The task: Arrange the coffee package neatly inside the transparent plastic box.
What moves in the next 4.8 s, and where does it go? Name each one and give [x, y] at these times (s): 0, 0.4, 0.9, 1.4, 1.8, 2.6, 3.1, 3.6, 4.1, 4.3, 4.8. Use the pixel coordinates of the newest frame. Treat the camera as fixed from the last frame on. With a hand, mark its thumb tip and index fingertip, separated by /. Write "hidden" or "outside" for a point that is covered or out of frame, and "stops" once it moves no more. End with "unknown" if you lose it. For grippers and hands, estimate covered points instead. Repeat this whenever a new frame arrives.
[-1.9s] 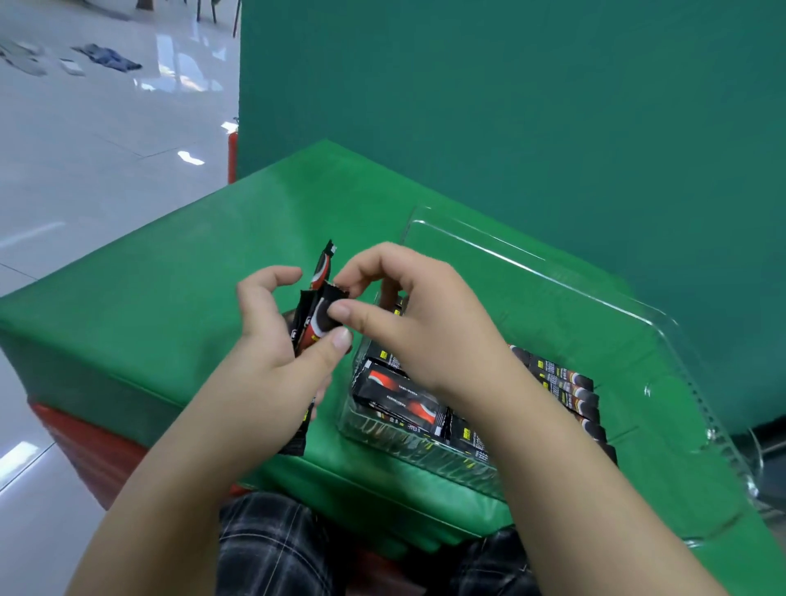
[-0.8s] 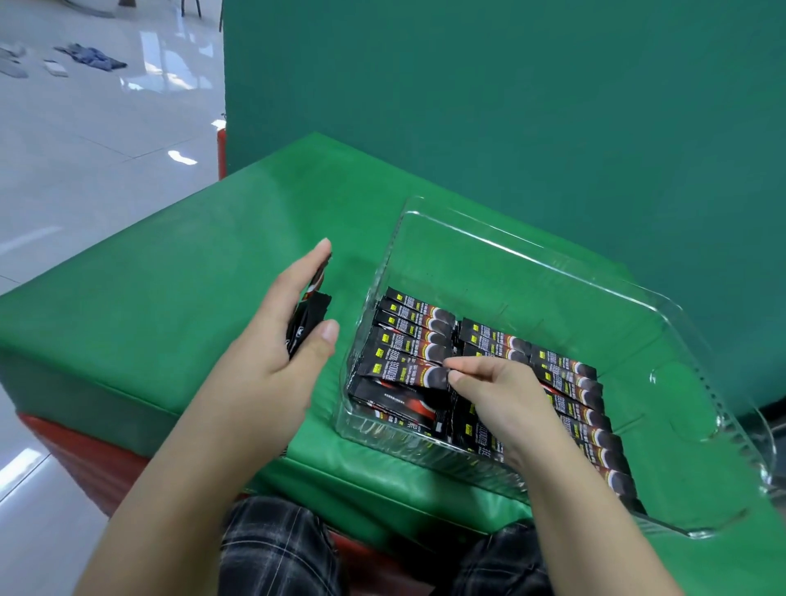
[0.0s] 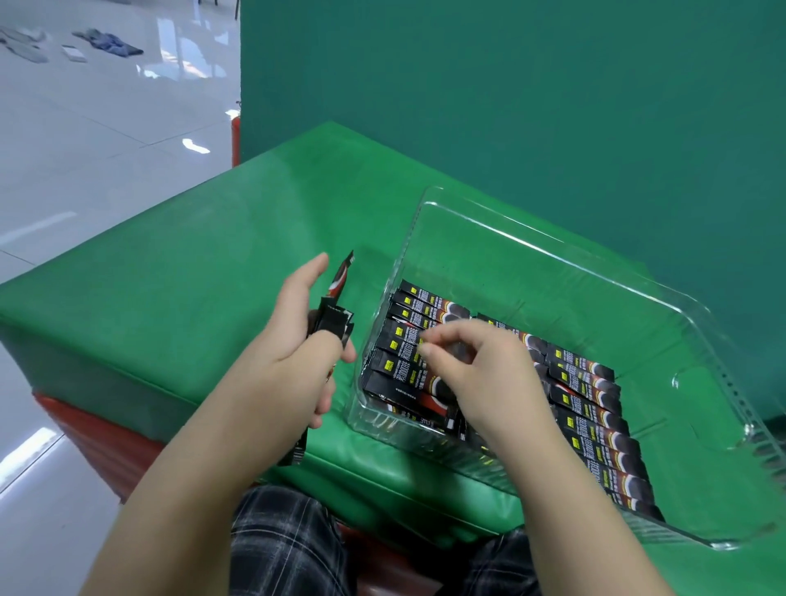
bunch of black coffee sachets: [319, 350] [298, 337] [288, 325] [289, 326] [302, 330] [302, 338] [303, 342] [300, 350] [278, 372] [289, 387] [348, 335]
black coffee sachet: [327, 350] [320, 331] [351, 322] [381, 333] [409, 336] [425, 355] [404, 385] stops
black coffee sachet: hidden hidden [309, 322] [302, 322] [260, 491] hidden hidden hidden hidden hidden hidden
black coffee sachet: hidden hidden hidden hidden hidden hidden hidden [312, 361] [311, 412] [315, 444] [443, 352]
left hand: [340, 328]/[346, 236] [345, 323]/[325, 257] [353, 321]/[326, 255] [338, 307]/[321, 261] [364, 340]/[351, 257] [330, 312]/[334, 270] [328, 308]/[328, 281] [311, 329]/[322, 285] [308, 351]/[300, 291] [338, 365]/[330, 301] [378, 342]/[385, 291]
right hand: [416, 343]/[414, 343] [334, 317]/[333, 298] [391, 289]/[401, 301] [433, 309]/[424, 335] [451, 331]/[467, 328] [417, 337]/[420, 337] [400, 385]/[404, 366] [396, 347]/[398, 344] [336, 372]/[346, 344] [347, 362]/[348, 358] [495, 324]/[502, 323]

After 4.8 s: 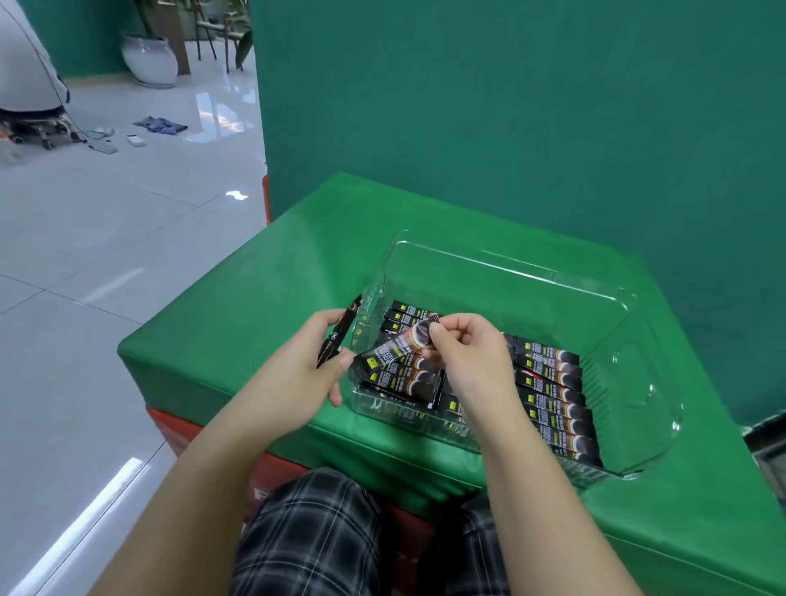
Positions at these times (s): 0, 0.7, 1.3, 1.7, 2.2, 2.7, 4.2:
bunch of black coffee sachets: [332, 344] [313, 310] [313, 314] [374, 291] [373, 290] [388, 295] [389, 294]
black coffee sachet: [395, 349] [415, 368] [397, 378] [405, 378] stops
black coffee sachet: hidden hidden hidden [395, 307] [409, 323] [415, 320] [416, 312]
left hand: [350, 346]/[353, 314] [333, 311]/[330, 287] [330, 283]/[348, 242] [393, 294]/[401, 252] [399, 308]/[403, 279] [402, 303]/[402, 275] [400, 266]/[412, 230]
right hand: [433, 328]/[434, 327] [449, 369]/[447, 373] [417, 373]/[416, 380] [408, 284]/[406, 279] [435, 306]/[442, 295] [411, 323]/[419, 334] [451, 312]/[450, 308]

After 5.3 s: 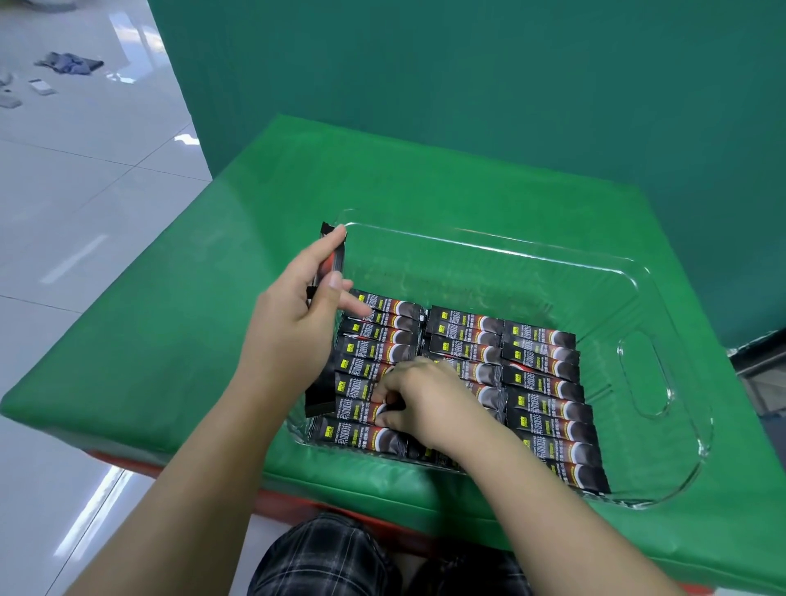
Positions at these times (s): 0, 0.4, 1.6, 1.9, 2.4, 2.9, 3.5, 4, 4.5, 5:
bunch of black coffee sachets: [324, 320] [325, 319] [326, 319] [333, 322] [378, 385] hidden hidden hidden hidden hidden
black coffee sachet: hidden hidden hidden hidden hidden [460, 417] [442, 384] [435, 378] [449, 375] [453, 396]
black coffee sachet: hidden hidden hidden hidden hidden [390, 347] [398, 369] [390, 364] [404, 360] [413, 355]
left hand: [336, 272]/[344, 223] [336, 272]/[344, 222] [333, 271]/[343, 224] [334, 268]/[360, 248] [399, 353]/[395, 315] [380, 360]/[419, 324] [418, 389]/[417, 404] [408, 386]/[407, 402] [421, 379]/[431, 392] [421, 394]/[422, 394]
right hand: [368, 412]/[366, 389] [379, 390]/[376, 370] [388, 350]/[383, 341] [379, 371]/[378, 359] [389, 436]/[389, 421] [442, 402]/[460, 344] [487, 366]/[492, 344] [489, 367]/[500, 340] [472, 364]/[455, 330] [429, 398]/[420, 362]

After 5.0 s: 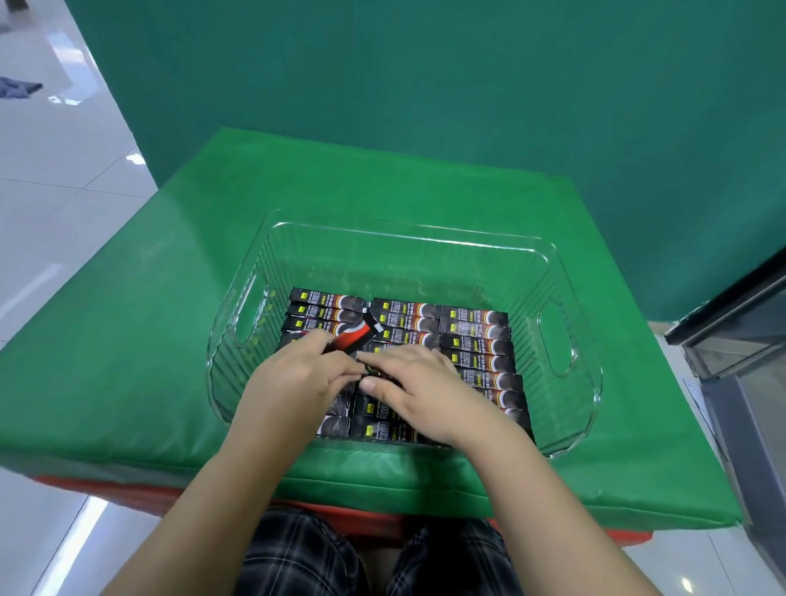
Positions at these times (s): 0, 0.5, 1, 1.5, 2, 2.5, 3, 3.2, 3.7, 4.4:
black coffee sachet: [375, 371] [376, 362] [383, 354] [467, 304] [469, 313] [471, 313] [470, 312] [470, 312] [470, 312] hidden
black coffee sachet: [344, 340] [318, 326] [341, 323] [326, 331] [325, 330] [326, 331] [348, 352] [367, 346] [379, 372] [473, 309]
left hand: [352, 375]/[356, 376] [357, 363]/[355, 319] [379, 362]/[385, 327] [358, 361]/[350, 323] [356, 358]/[349, 324] [339, 355]/[349, 327] [337, 369]/[337, 332] [345, 361]/[346, 346] [347, 375]/[364, 368] [343, 362]/[341, 317]
right hand: [361, 379]/[356, 349] [367, 373]/[363, 348] [371, 376]/[368, 338] [465, 312]/[468, 297] [426, 332]/[442, 305] [431, 329]/[457, 310] [359, 338]/[355, 310] [389, 330]/[383, 331] [353, 384]/[355, 358] [455, 316]/[462, 298]

